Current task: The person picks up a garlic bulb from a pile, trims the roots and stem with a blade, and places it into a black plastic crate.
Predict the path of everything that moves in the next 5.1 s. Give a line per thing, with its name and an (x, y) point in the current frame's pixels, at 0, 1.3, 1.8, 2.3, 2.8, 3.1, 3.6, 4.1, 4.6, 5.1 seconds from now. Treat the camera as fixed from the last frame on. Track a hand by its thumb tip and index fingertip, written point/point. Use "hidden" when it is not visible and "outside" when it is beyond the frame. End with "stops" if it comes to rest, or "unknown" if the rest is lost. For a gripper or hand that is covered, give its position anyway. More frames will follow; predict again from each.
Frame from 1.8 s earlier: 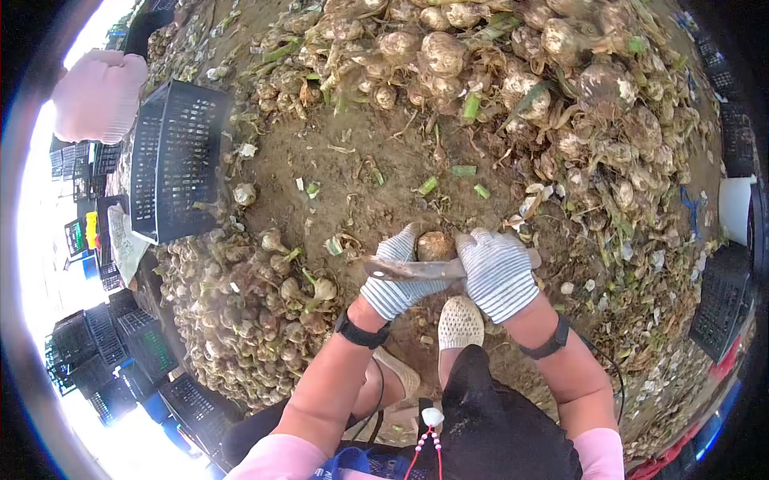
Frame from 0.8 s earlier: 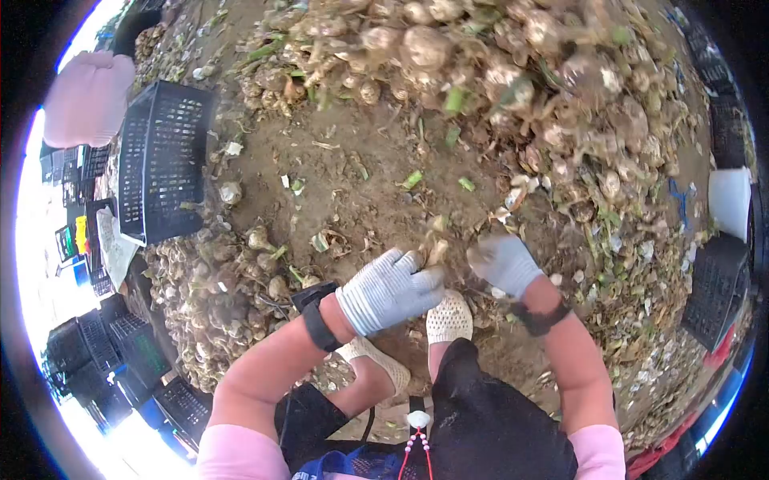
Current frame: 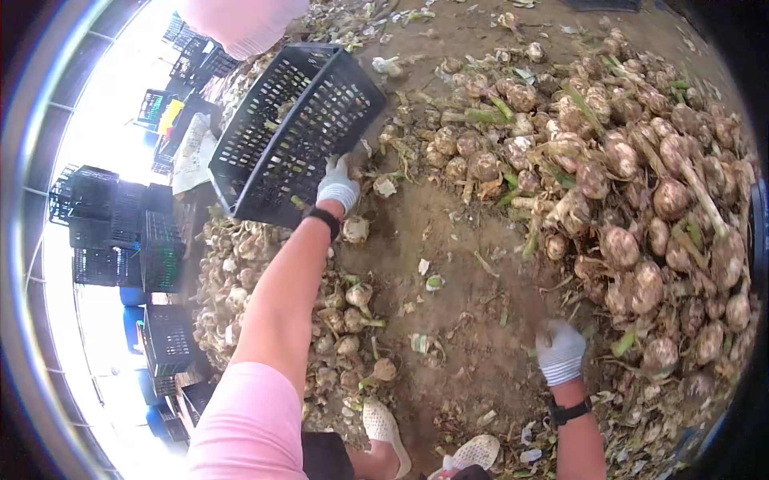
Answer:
curved metal knife: (544, 332) (514, 333) (513, 324) (483, 161) outside (386, 31) outside (394, 37) (415, 12) (321, 4)
black plastic crate with garlic: (297, 134) (302, 126) (307, 111) (282, 111) (278, 103) (290, 93) (311, 91) (312, 88) (311, 92) (304, 78)
white garlic bulb: (383, 66) (383, 66) (383, 66) (383, 66) (383, 66) (383, 66) (383, 66) (395, 52) (301, 116) hidden
small brown garlic bulb: hidden hidden hidden (429, 33) (429, 33) (429, 33) (429, 33) (429, 33) (428, 31) (270, 58)
left hand: (356, 179)/(344, 158) (280, 159)/(268, 157) (293, 123)/(280, 122) (296, 136)/(291, 136) (296, 133)/(295, 134) (300, 134)/(291, 131) (302, 135)/(296, 130) (301, 134)/(296, 127) (301, 135)/(295, 130) (295, 116)/(276, 102)
right hand: (539, 335)/(544, 323) (529, 342)/(535, 331) (526, 332)/(531, 325) (525, 337)/(539, 326) (411, 5)/(429, 2) (397, 47)/(403, 41) (444, 5)/(448, 7) (394, 54)/(404, 53) (421, 21)/(428, 15) (338, 13)/(340, 12)

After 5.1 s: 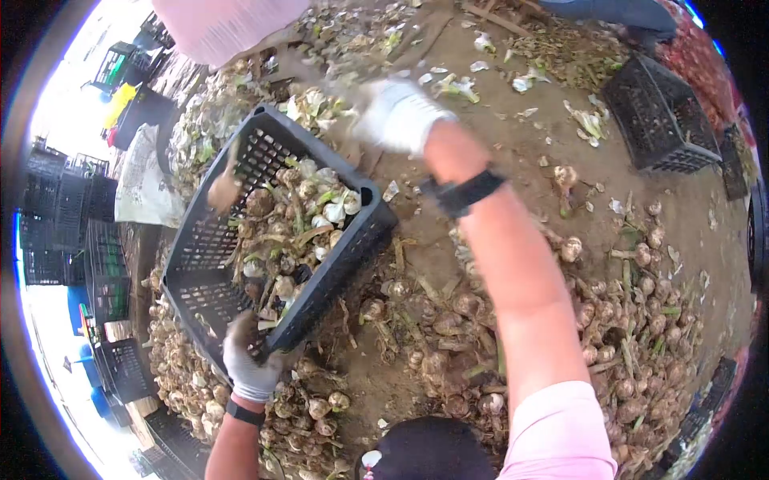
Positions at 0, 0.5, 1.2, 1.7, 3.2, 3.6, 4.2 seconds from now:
curved metal knife: (327, 86) (328, 135) (559, 175) (638, 206) outside outside outside
black plastic crate with garlic: (279, 240) (285, 240) (440, 153) (423, 171) stops
dirty garlic bulb: (565, 178) (565, 178) (565, 178) (565, 178) (511, 450) (431, 425) (392, 479)
left hand: (278, 350)/(247, 316) (211, 334)/(207, 327) (316, 204)/(307, 196) (300, 236)/(310, 235) outside outside/(375, 464) outside
right hand: (352, 132)/(356, 113) (366, 170)/(376, 155) (552, 162)/(555, 155) (617, 212)/(612, 210) outside outside outside

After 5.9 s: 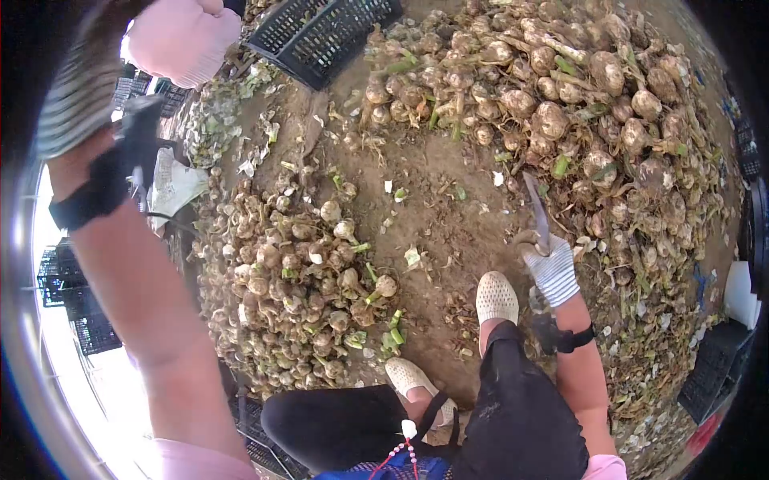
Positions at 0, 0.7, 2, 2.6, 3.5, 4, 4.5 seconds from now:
curved metal knife: (538, 214) (480, 249) hidden (468, 248) hidden hidden (560, 268)
dirty garlic bulb: hidden hidden (426, 195) (485, 234) (484, 242) (269, 225) hidden
left hand: outside (468, 290)/(489, 282) (430, 206)/(411, 186) (482, 224)/(493, 224) (480, 273)/(498, 256) (309, 261)/(297, 252) (316, 166)/(308, 172)
right hand: (521, 248)/(518, 243) (506, 264)/(509, 256) (530, 269)/(530, 264) (509, 249)/(511, 243) (535, 255)/(535, 252) (545, 267)/(548, 262) (555, 283)/(554, 278)

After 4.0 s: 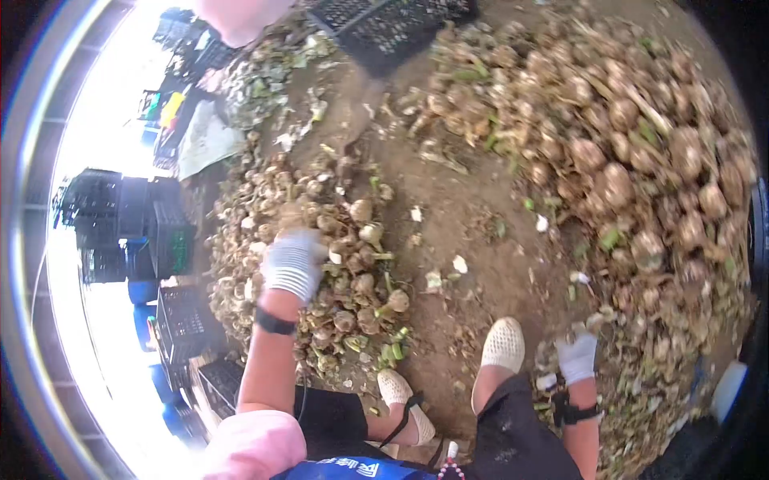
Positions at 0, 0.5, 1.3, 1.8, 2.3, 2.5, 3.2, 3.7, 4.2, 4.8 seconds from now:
curved metal knife: hidden (576, 335) hidden hidden (563, 279) (565, 282) (528, 296) stops
dirty garlic bulb: hidden (348, 158) (458, 226) (479, 253) (517, 303) (518, 304) (517, 336) (408, 252) hidden hidden
dirty garlic bulb: hidden (431, 150) (431, 150) (431, 150) (431, 150) (431, 150) (431, 150) (431, 150) (454, 186) (491, 251)
left hand: (327, 271)/(316, 258) (357, 158)/(348, 162) (449, 217)/(439, 215) (485, 260)/(477, 234) (529, 336)/(519, 277) (526, 337)/(522, 278) (521, 354)/(528, 319) (429, 264)/(432, 255) (428, 146)/(411, 158) (494, 268)/(490, 226)
right hand: (562, 331)/(567, 325) (567, 349)/(567, 343) (533, 316)/(536, 309) (534, 313)/(545, 299) (522, 319)/(528, 296) (531, 319)/(535, 299) (558, 308)/(562, 302) (544, 339)/(548, 331) (563, 335)/(565, 332) (550, 311)/(558, 300)

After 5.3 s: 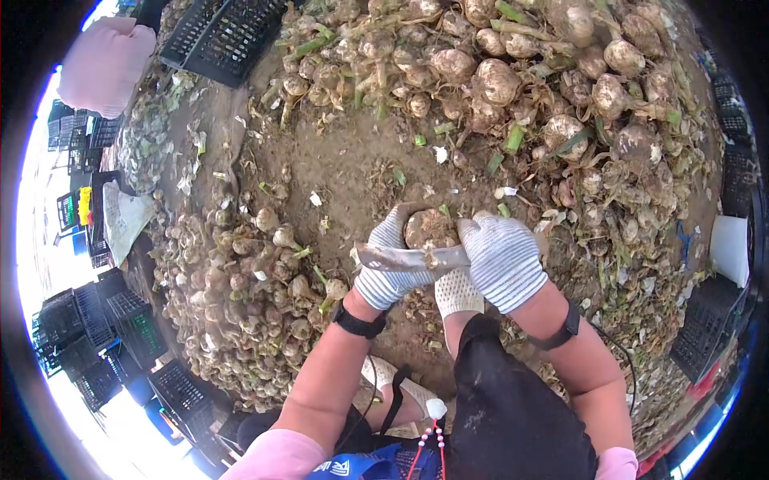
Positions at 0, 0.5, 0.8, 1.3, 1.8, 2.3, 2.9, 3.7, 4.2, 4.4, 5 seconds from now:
curved metal knife: (415, 258) (487, 214) (479, 212) (464, 209) (445, 206) (506, 242) (509, 236) (465, 227) (431, 257) (436, 248) (487, 247)
dirty garlic bulb: (429, 232) (462, 289) (422, 260) (419, 270) (397, 262) hidden hidden hidden hidden hidden hidden
dirty garlic bulb: hidden hidden hidden hidden hidden hidden (375, 50) (422, 214) (447, 234) (448, 237) (441, 256)
left hand: (450, 261)/(429, 208) (467, 309)/(455, 250) (437, 292)/(435, 241) (415, 300)/(436, 295) (393, 275)/(398, 230) (171, 325)/(175, 266) (395, 58)/(364, 48) (442, 224)/(425, 187) (425, 211)/(473, 225) (452, 239)/(460, 234) (454, 286)/(465, 253)
right hand: (464, 246)/(468, 235) (501, 226)/(504, 222) (504, 256)/(508, 244) (493, 246)/(499, 240) (447, 250)/(447, 236) (490, 272)/(494, 273) (495, 265)/(499, 263) (491, 244)/(495, 230) (477, 243)/(480, 232) (472, 250)/(475, 235) (495, 263)/(499, 258)

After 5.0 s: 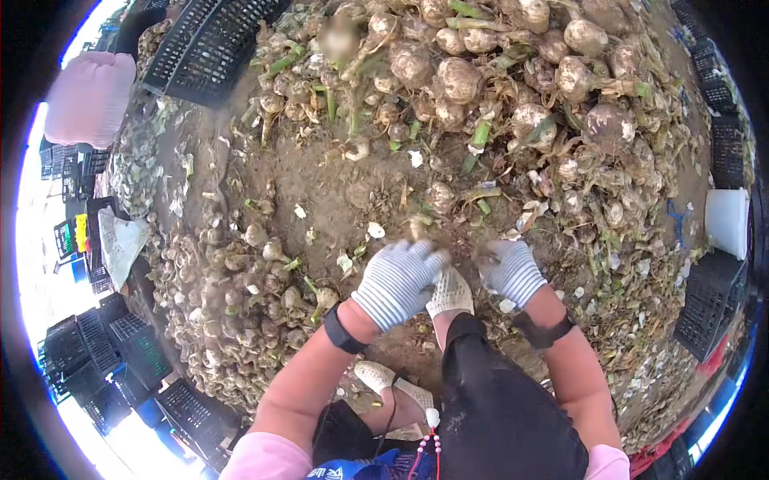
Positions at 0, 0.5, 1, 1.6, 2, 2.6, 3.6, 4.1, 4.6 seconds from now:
curved metal knife: (467, 244) (506, 240) (506, 243) (442, 239) (391, 267) hidden hidden (393, 251) (407, 261)
dirty garlic bulb: (417, 257) (241, 242) hidden hidden hidden hidden hidden hidden hidden
dirty garlic bulb: (440, 197) (440, 197) (446, 202) (392, 225) (403, 245) (403, 256) hidden hidden hidden
dirty garlic bulb: (356, 149) (356, 149) (356, 149) (356, 149) (356, 149) (356, 149) (341, 148) (397, 231) (415, 243)
left hand: (433, 285)/(440, 252) (271, 266)/(266, 248) (433, 223)/(454, 207) (406, 227)/(391, 201) (402, 242)/(421, 232) (412, 290)/(428, 258) (347, 166)/(328, 148) (395, 224)/(397, 213) (433, 270)/(433, 251)
right hand: (476, 259)/(480, 254) (497, 266)/(499, 264) (496, 269)/(500, 258) (466, 249)/(470, 240) (438, 250)/(438, 233) (478, 255)/(477, 248) (482, 265)/(490, 265) (433, 249)/(437, 237) (450, 231)/(455, 221)

